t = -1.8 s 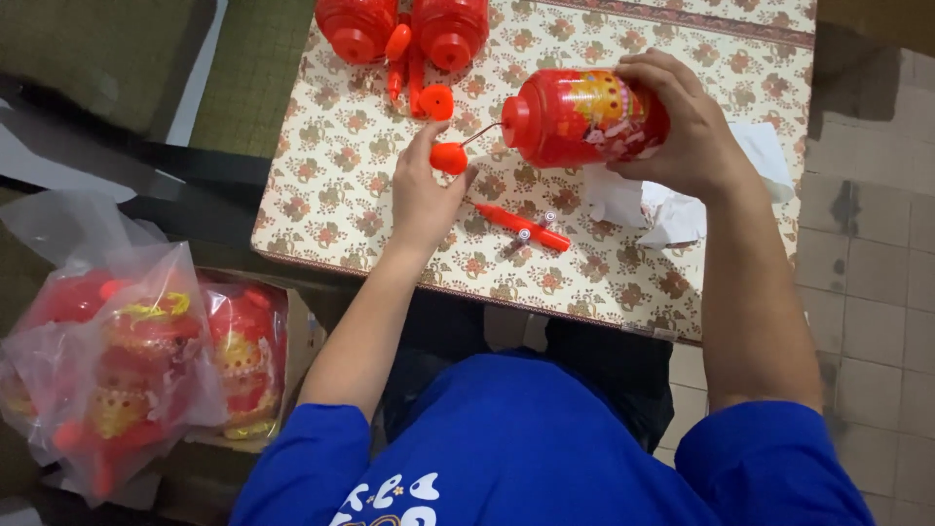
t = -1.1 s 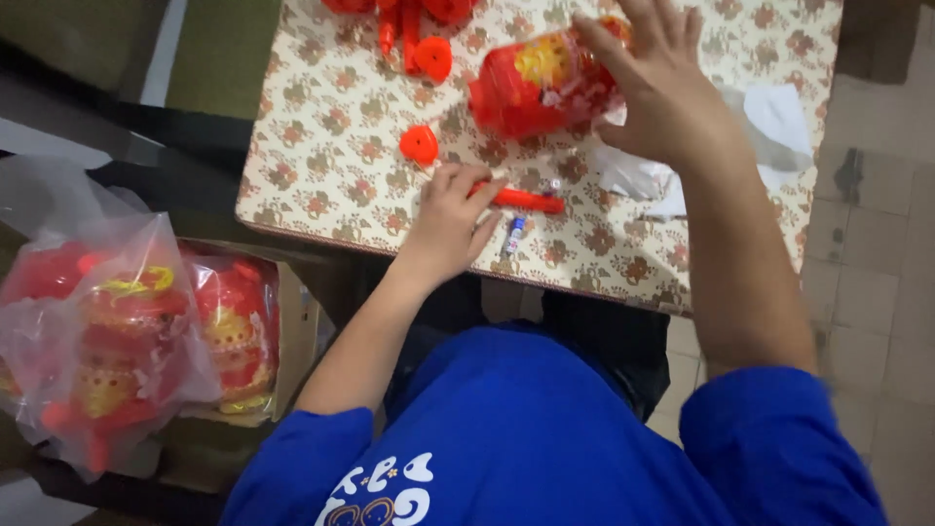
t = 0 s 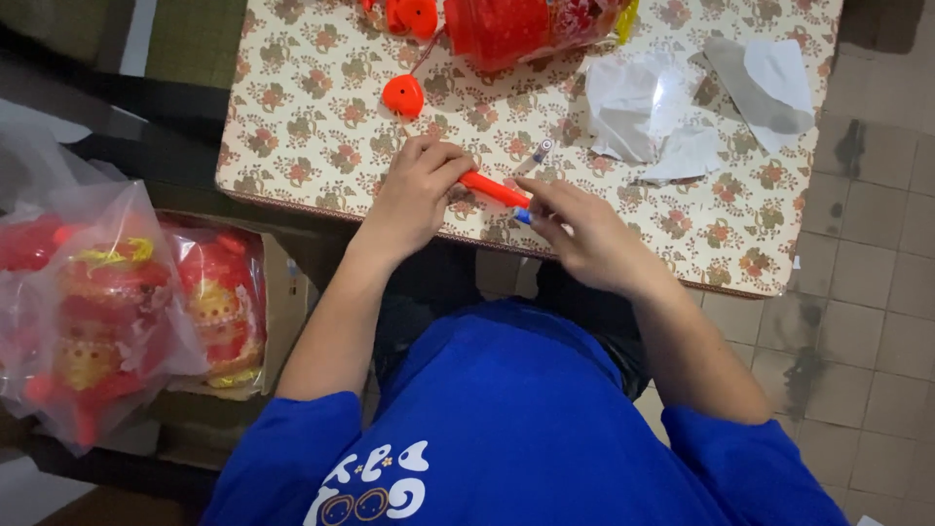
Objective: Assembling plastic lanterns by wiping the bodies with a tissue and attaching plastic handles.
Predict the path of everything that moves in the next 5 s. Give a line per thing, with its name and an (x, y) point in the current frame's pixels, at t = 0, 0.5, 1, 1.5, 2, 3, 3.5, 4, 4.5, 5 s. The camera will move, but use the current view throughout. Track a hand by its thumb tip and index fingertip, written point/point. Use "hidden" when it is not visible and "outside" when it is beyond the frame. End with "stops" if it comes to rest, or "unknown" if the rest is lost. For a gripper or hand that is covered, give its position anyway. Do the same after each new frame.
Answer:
red tube lantern handle: (492, 188) (487, 190) (483, 183) (485, 183) (492, 181) (506, 182) (508, 186) (525, 173) (497, 180) (508, 195)
blue and white battery: (524, 216) hidden hidden hidden (544, 207) hidden hidden (573, 196) (568, 182) (561, 164)
left hand: (469, 182)/(475, 166) (469, 188)/(477, 170) (449, 144)/(465, 133) (449, 146)/(467, 134) (452, 147)/(467, 138) (478, 143)/(475, 146) (476, 134)/(472, 149) (481, 154)/(444, 164) (506, 186)/(495, 157) (524, 206)/(527, 172)
right hand: (535, 217)/(515, 185) (489, 210)/(491, 194) (497, 190)/(494, 219) (504, 186)/(492, 219) (493, 202)/(505, 188) (512, 199)/(531, 190) (507, 193)/(514, 184) (531, 183)/(541, 175) (583, 168)/(561, 135) (535, 175)/(532, 150)

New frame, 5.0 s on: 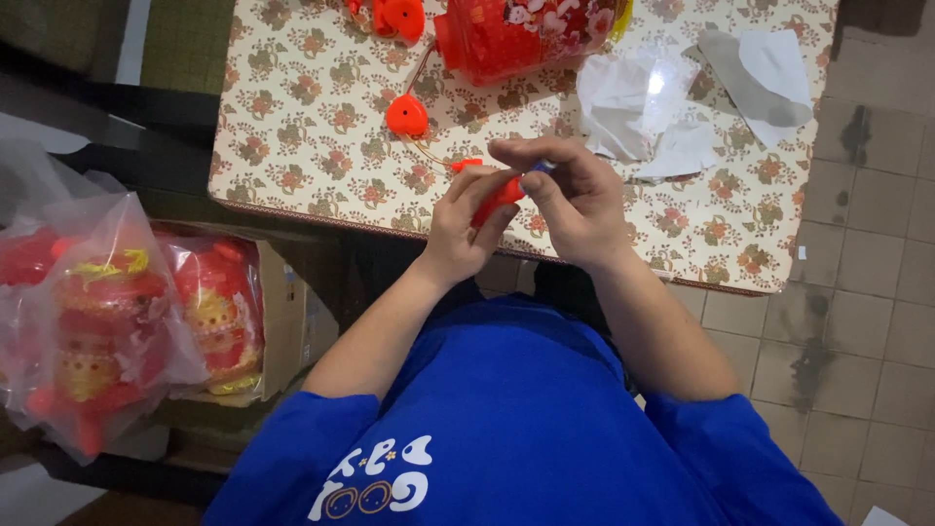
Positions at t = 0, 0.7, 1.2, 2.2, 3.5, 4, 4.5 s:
red tube lantern handle: (497, 197) (497, 198) (494, 200) (492, 194) (511, 169) stops
blue and white battery: (539, 169) (563, 148) (537, 180) (511, 182) hidden hidden hidden
blue and white battery: (526, 157) (526, 157) (527, 159) (531, 163) (491, 147) hidden hidden
left hand: (513, 207)/(515, 173) (512, 207)/(511, 173) (516, 211)/(517, 179) (512, 205)/(511, 169) (466, 156)/(477, 126) (469, 157)/(479, 138) (473, 164)/(484, 150)
right hand: (520, 178)/(517, 152) (551, 155)/(567, 124) (502, 194)/(517, 172) (514, 170)/(518, 153) (513, 180)/(504, 144) (508, 185)/(500, 152) (507, 186)/(505, 155)

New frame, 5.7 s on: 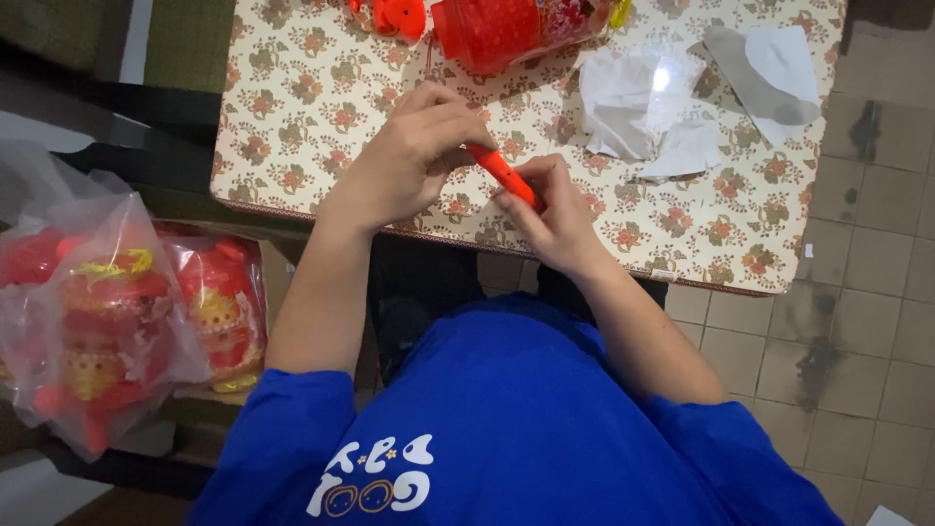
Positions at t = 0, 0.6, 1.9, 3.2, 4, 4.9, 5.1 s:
red tube lantern handle: (503, 172) (505, 163) (505, 174) (506, 177) (509, 179) (516, 175) (518, 186)
left hand: (464, 156)/(486, 149) (476, 146)/(485, 112) (476, 150)/(498, 140) (487, 154)/(503, 142) (493, 159)/(505, 143) stops
right hand: (500, 199)/(515, 178) (532, 177)/(510, 184) (521, 179)/(506, 199) (509, 190)/(484, 198) (513, 186)/(493, 207) (512, 189)/(512, 159) (527, 179)/(505, 186)

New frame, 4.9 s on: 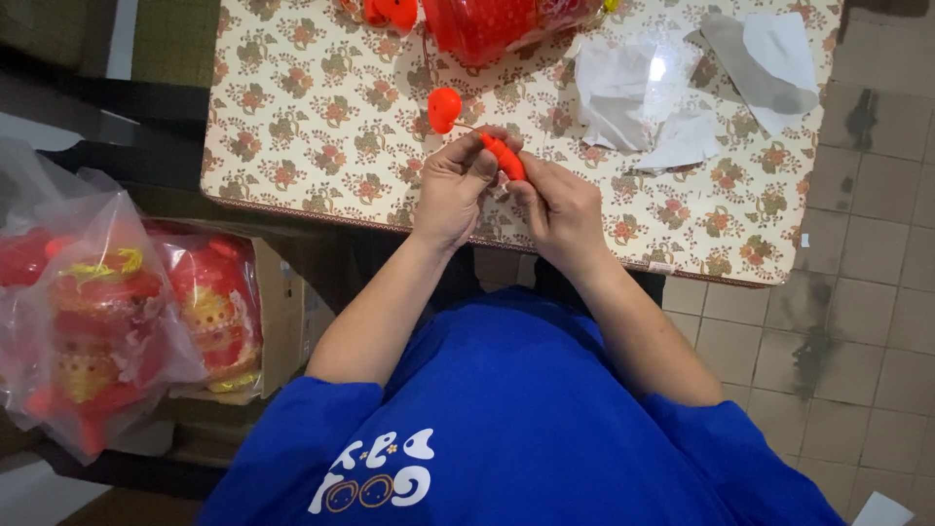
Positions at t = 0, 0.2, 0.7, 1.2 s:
right hand: (509, 182)/(508, 151) (524, 172)/(501, 179) (515, 171)/(496, 164) (503, 175)/(493, 172)

